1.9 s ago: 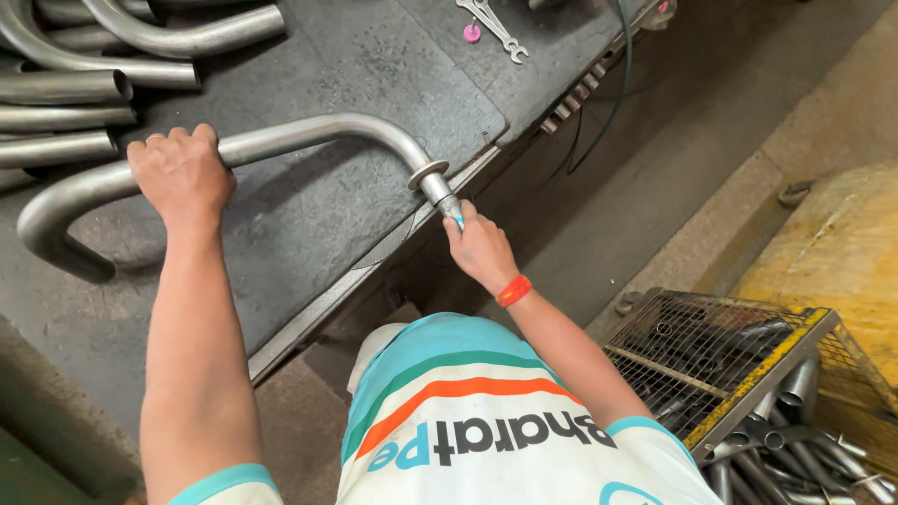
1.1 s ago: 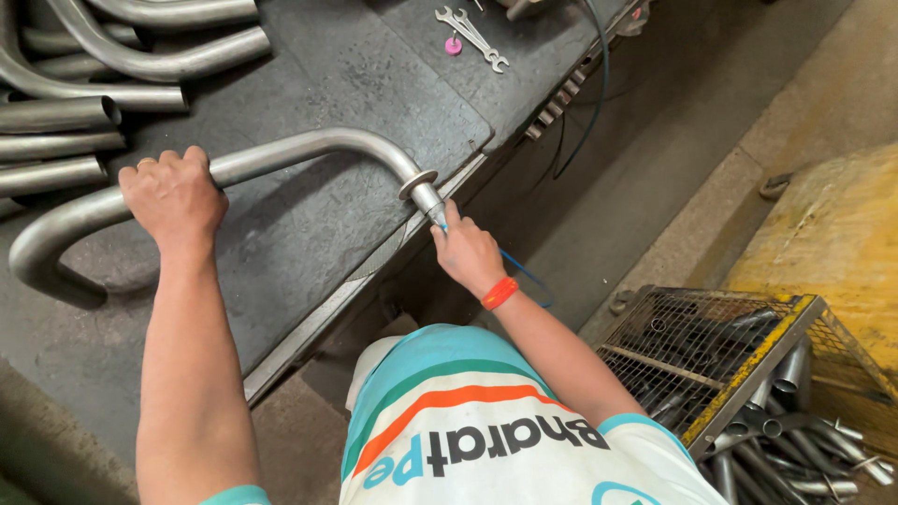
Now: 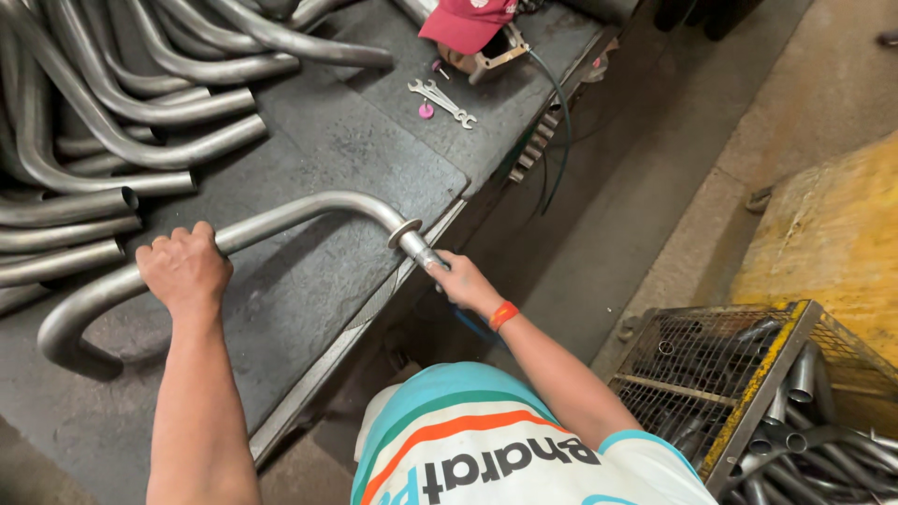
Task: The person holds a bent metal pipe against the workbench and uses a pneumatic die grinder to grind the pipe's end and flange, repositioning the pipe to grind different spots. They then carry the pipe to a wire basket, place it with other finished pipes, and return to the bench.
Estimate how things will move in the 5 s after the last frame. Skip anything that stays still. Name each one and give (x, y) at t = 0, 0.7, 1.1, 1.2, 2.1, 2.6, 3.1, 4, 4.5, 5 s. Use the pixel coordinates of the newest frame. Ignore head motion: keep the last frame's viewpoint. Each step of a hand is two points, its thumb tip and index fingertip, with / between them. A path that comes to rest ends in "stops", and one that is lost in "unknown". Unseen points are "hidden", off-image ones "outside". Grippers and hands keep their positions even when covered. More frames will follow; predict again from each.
right hand: (429, 265)/(426, 256) (428, 269)/(432, 248) (428, 267)/(434, 251) (428, 269)/(436, 250) (432, 271)/(433, 260) (434, 272)/(437, 256) (435, 273)/(444, 247) stops

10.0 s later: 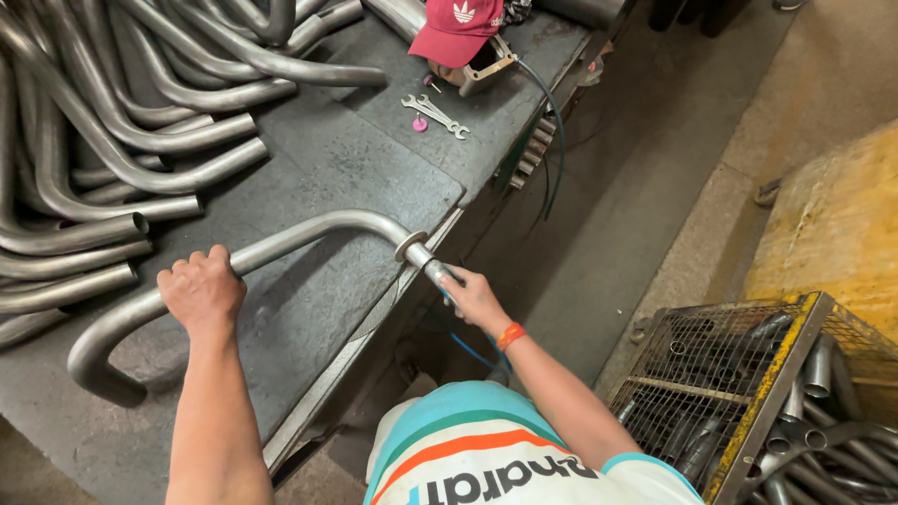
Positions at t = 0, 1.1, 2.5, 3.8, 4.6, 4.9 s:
bent steel pipe with flange: (248, 258) (247, 259) (250, 258) (32, 225) (228, 284) (259, 262)
pneumatic die grinder with pink stone: (442, 276) (438, 277) (441, 277) (516, 286) (445, 244) (435, 249)
left hand: (215, 272)/(217, 276) (215, 270)/(217, 275) (211, 276)/(218, 277) (94, 220)/(58, 206) (269, 262)/(275, 263) (260, 284)/(228, 257)
right hand: (441, 279)/(438, 265) (433, 279)/(439, 259) (439, 281)/(444, 259) (503, 300)/(508, 290) (429, 259)/(453, 238) (423, 264)/(446, 248)

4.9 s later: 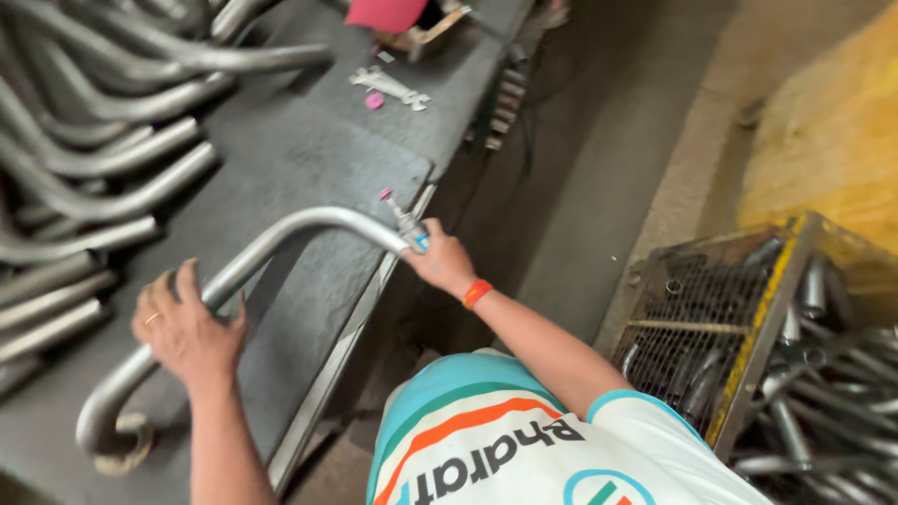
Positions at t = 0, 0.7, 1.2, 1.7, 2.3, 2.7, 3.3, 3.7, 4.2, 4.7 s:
pneumatic die grinder with pink stone: (413, 231) (473, 259) (460, 292) (452, 290) stops
left hand: (236, 299)/(195, 277) (199, 279)/(203, 282) stops
right hand: (403, 249)/(424, 228) (466, 272)/(468, 251) (460, 303)/(460, 268) (452, 302)/(449, 265) stops

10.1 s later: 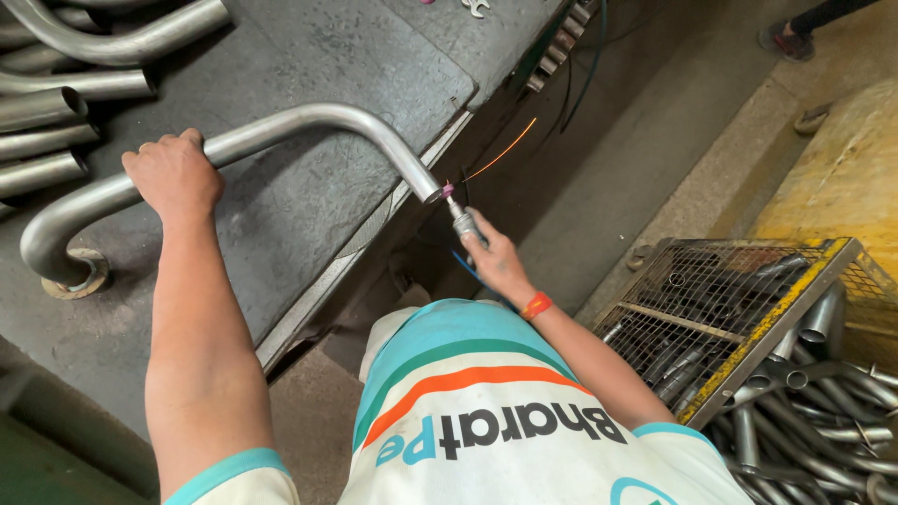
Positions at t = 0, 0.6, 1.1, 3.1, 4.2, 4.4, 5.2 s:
bent steel pipe with flange: (216, 151) (216, 152) (215, 154) (467, 225) outside outside (866, 454)
pneumatic die grinder with pink stone: (466, 227) (470, 226) (465, 228) (399, 61) hidden hidden hidden
left hand: (187, 163)/(193, 157) (186, 164)/(193, 158) (187, 166)/(194, 158) (402, 213)/(420, 183) (660, 334)/(687, 332) (579, 288)/(596, 276) (482, 270)/(483, 248)
right hand: (463, 236)/(464, 207) (466, 234)/(468, 206) (466, 240)/(467, 207) (552, 343)/(555, 323) outside outside (756, 414)/(794, 422)

